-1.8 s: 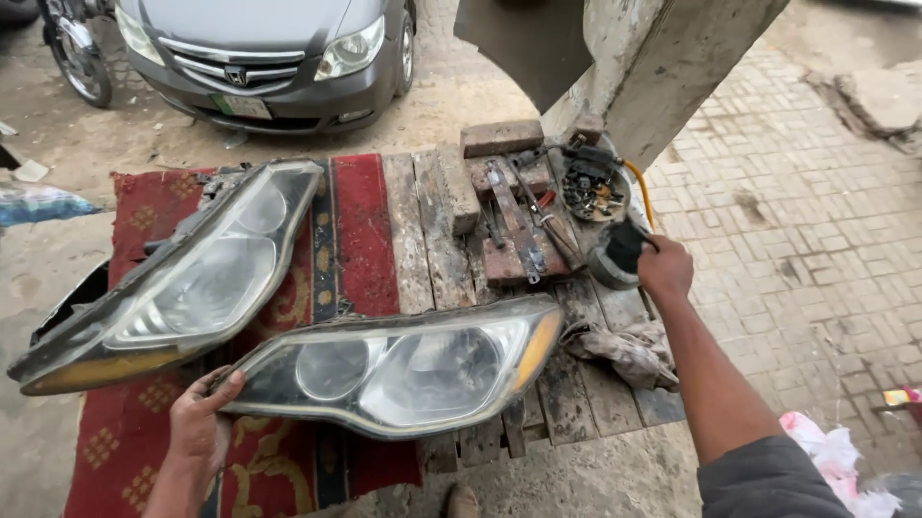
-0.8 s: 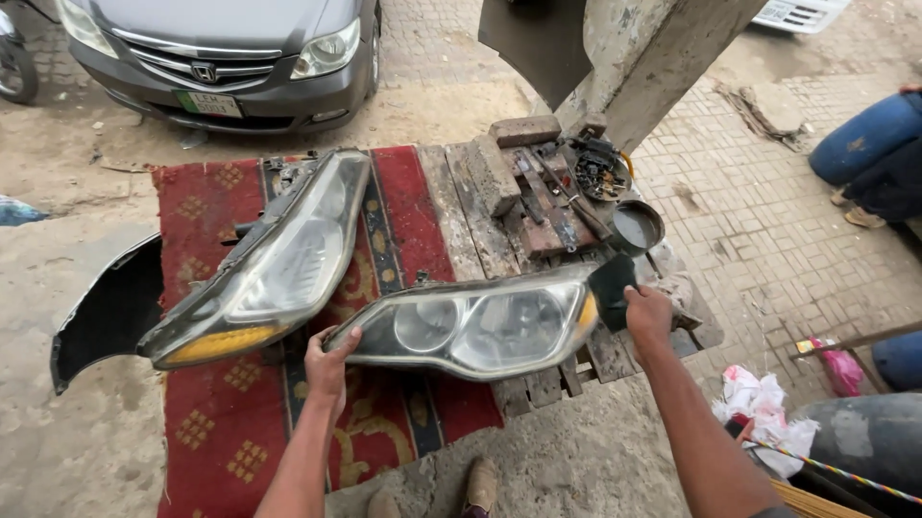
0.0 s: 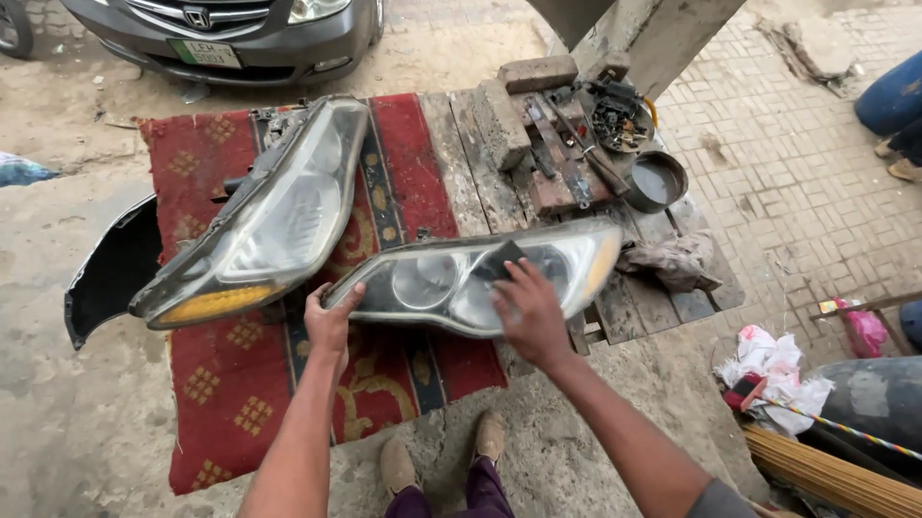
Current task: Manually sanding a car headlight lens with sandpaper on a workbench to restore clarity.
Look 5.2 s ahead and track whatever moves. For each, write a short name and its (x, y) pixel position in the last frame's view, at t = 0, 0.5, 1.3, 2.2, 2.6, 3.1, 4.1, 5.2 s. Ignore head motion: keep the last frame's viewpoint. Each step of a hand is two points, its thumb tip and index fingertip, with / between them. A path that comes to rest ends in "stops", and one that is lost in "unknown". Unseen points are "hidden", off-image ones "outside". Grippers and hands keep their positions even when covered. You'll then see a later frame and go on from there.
dark sandpaper sheet: (503, 266) (518, 256) (469, 260) (573, 253) (606, 254) (587, 255) (611, 244) (520, 269)
right hand: (497, 295)/(501, 281) (491, 281)/(487, 249) (454, 282)/(446, 258) (549, 261)/(550, 240) (578, 258)/(581, 240) (576, 263)/(571, 242) (598, 245)/(605, 232) (519, 289)/(523, 254)

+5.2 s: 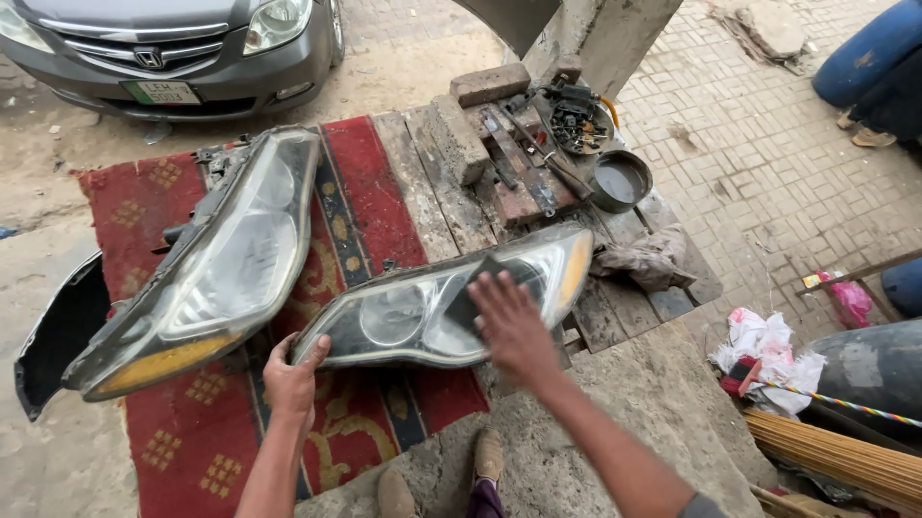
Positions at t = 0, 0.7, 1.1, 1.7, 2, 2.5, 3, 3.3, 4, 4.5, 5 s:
dark sandpaper sheet: (483, 292) (398, 310) (369, 312) (433, 292) (458, 290) (430, 315) (444, 302) (400, 278) (521, 261) (562, 243) (580, 222)
right hand: (484, 313)/(484, 276) (391, 328)/(377, 296) (359, 335)/(345, 304) (404, 321)/(400, 284) (433, 311)/(429, 279) (438, 323)/(428, 293) (437, 324)/(424, 292) (403, 301)/(392, 278) (512, 267)/(508, 245) (542, 252)/(542, 238) (566, 215)/(591, 220)

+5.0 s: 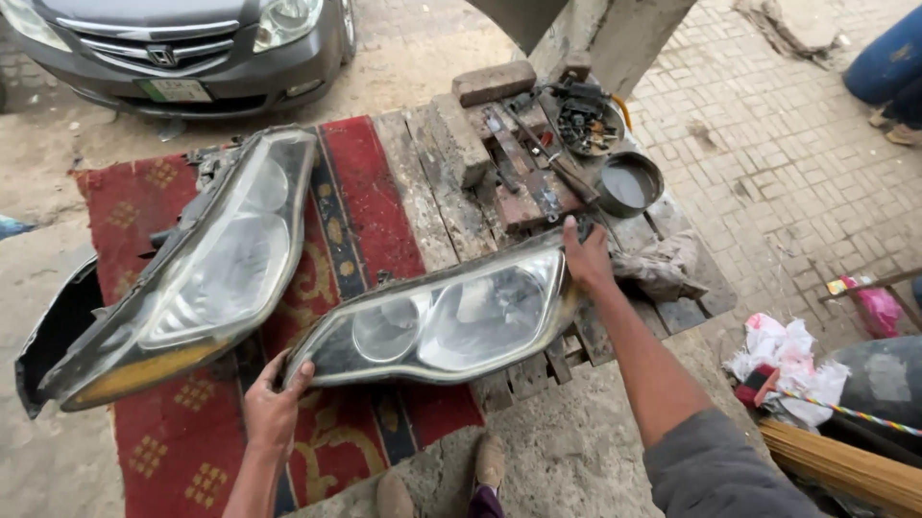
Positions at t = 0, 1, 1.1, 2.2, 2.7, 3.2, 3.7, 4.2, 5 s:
dark sandpaper sheet: (582, 230) (531, 310) (551, 288) (535, 278) (546, 247) (519, 288) (573, 242) (569, 259) (503, 334)
left hand: (309, 364)/(289, 352) (307, 356)/(286, 347) (306, 355)/(286, 346) (302, 346)/(289, 340) (302, 351)/(289, 343) stops
right hand: (567, 224)/(595, 228) (491, 334)/(544, 291) (516, 306)/(561, 271) (526, 298)/(531, 257) (516, 277)/(523, 251) (517, 295)/(518, 266) (559, 263)/(572, 238) (551, 291)/(554, 268) (505, 344)/(509, 303)

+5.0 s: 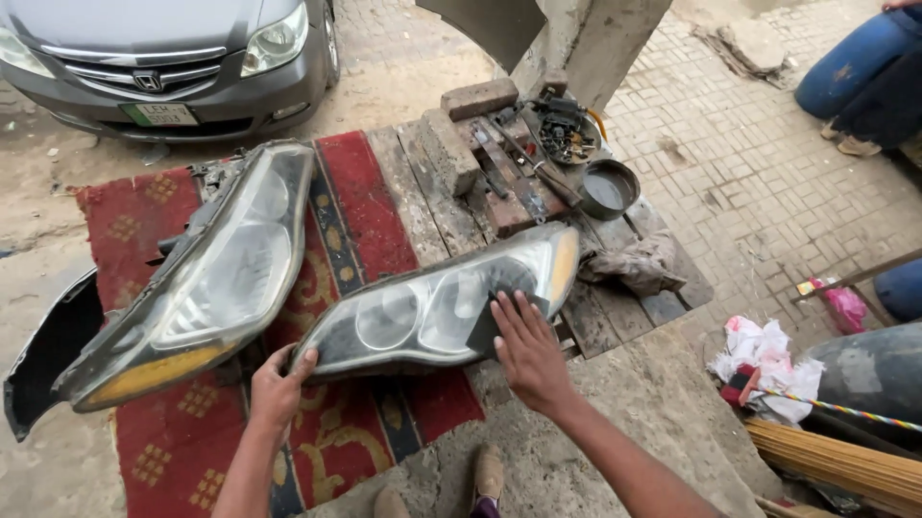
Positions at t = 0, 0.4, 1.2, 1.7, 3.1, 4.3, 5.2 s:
dark sandpaper sheet: (501, 322) (505, 311) (509, 266) (459, 315) (447, 297) (498, 276) (443, 268)
left hand: (311, 351)/(294, 345) (310, 347)/(292, 343) (308, 332)/(292, 333) stops
right hand: (503, 332)/(506, 292) (499, 335)/(502, 296) (496, 288)/(495, 258) (454, 331)/(459, 287) (447, 308)/(434, 282) (495, 293)/(487, 271) (431, 282)/(426, 261)

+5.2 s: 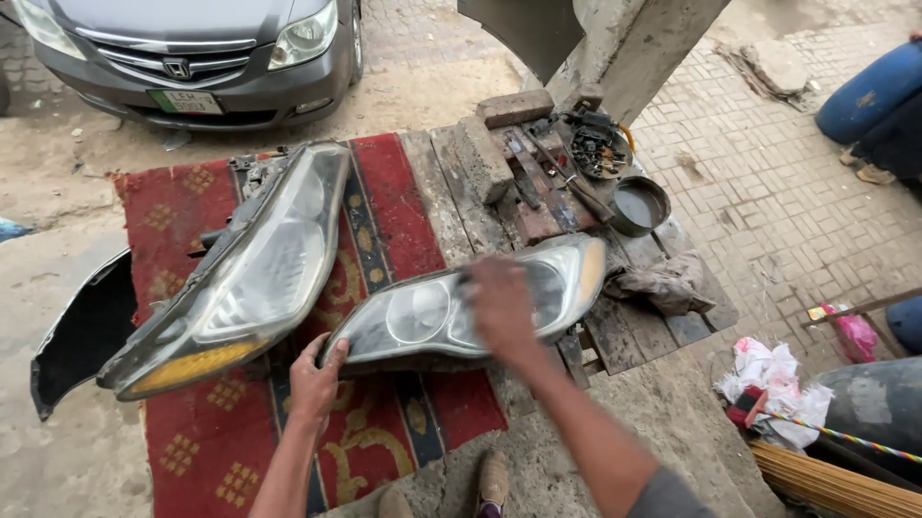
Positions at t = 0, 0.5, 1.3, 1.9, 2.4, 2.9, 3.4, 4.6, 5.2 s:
car headlight with amber corner: (467, 307) (470, 310) (471, 308) (462, 302) (465, 312) (467, 309) (478, 321) (448, 318) (434, 310)
dark sandpaper sheet: (487, 279) (384, 346) (522, 312) (560, 253) (558, 292) (592, 248) (608, 252) (541, 199) (506, 297)
left hand: (343, 340)/(329, 333) (342, 342)/(329, 336) (344, 341)/(332, 334) (337, 334)/(329, 329) (340, 336)/(332, 331) (346, 331)/(339, 323) (335, 358)/(326, 352) (359, 387)/(324, 378) (365, 349)/(334, 362)
right hand: (475, 293)/(469, 271) (403, 350)/(373, 322) (517, 331)/(510, 297) (563, 268)/(556, 245) (568, 296)/(564, 269) (595, 258)/(583, 257) (604, 258)/(602, 245) (533, 209)/(534, 182) (509, 290)/(513, 276)

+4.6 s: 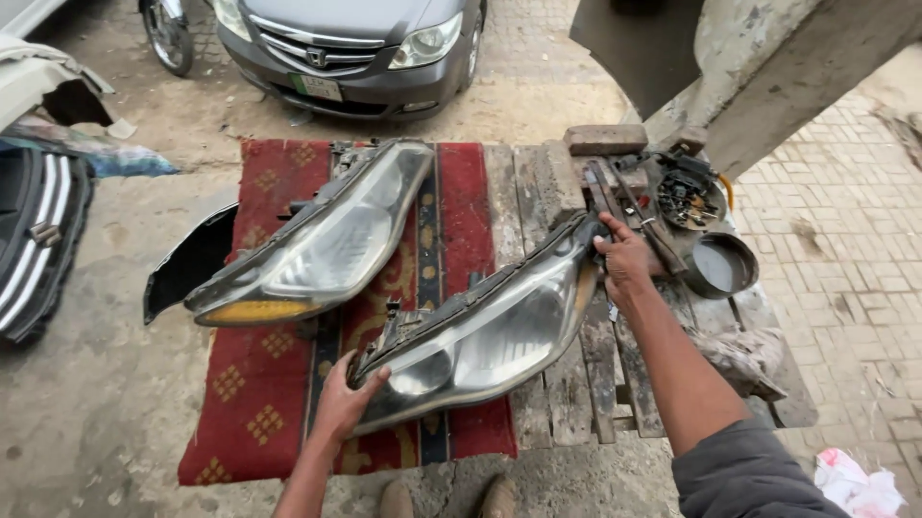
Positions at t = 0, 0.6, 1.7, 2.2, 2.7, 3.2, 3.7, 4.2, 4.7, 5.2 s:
dark sandpaper sheet: (605, 233) (546, 324) (487, 297) (477, 312) (494, 347) (503, 303) (464, 351) (462, 414) (474, 348) (486, 295)
left hand: (380, 369)/(355, 353) (394, 335)/(368, 340) (438, 364)/(404, 353) (431, 357)/(414, 338) (425, 352)/(410, 337) (426, 355)/(409, 338) (425, 359)/(413, 341) stops
right hand: (594, 242)/(602, 215) (551, 317)/(558, 305) (466, 319)/(461, 290) (453, 346)/(445, 320) (483, 385)/(470, 346) (479, 349)/(474, 307) (446, 393)/(431, 358) (456, 452)/(432, 416) (449, 388)/(432, 356) (457, 331)/(449, 306)

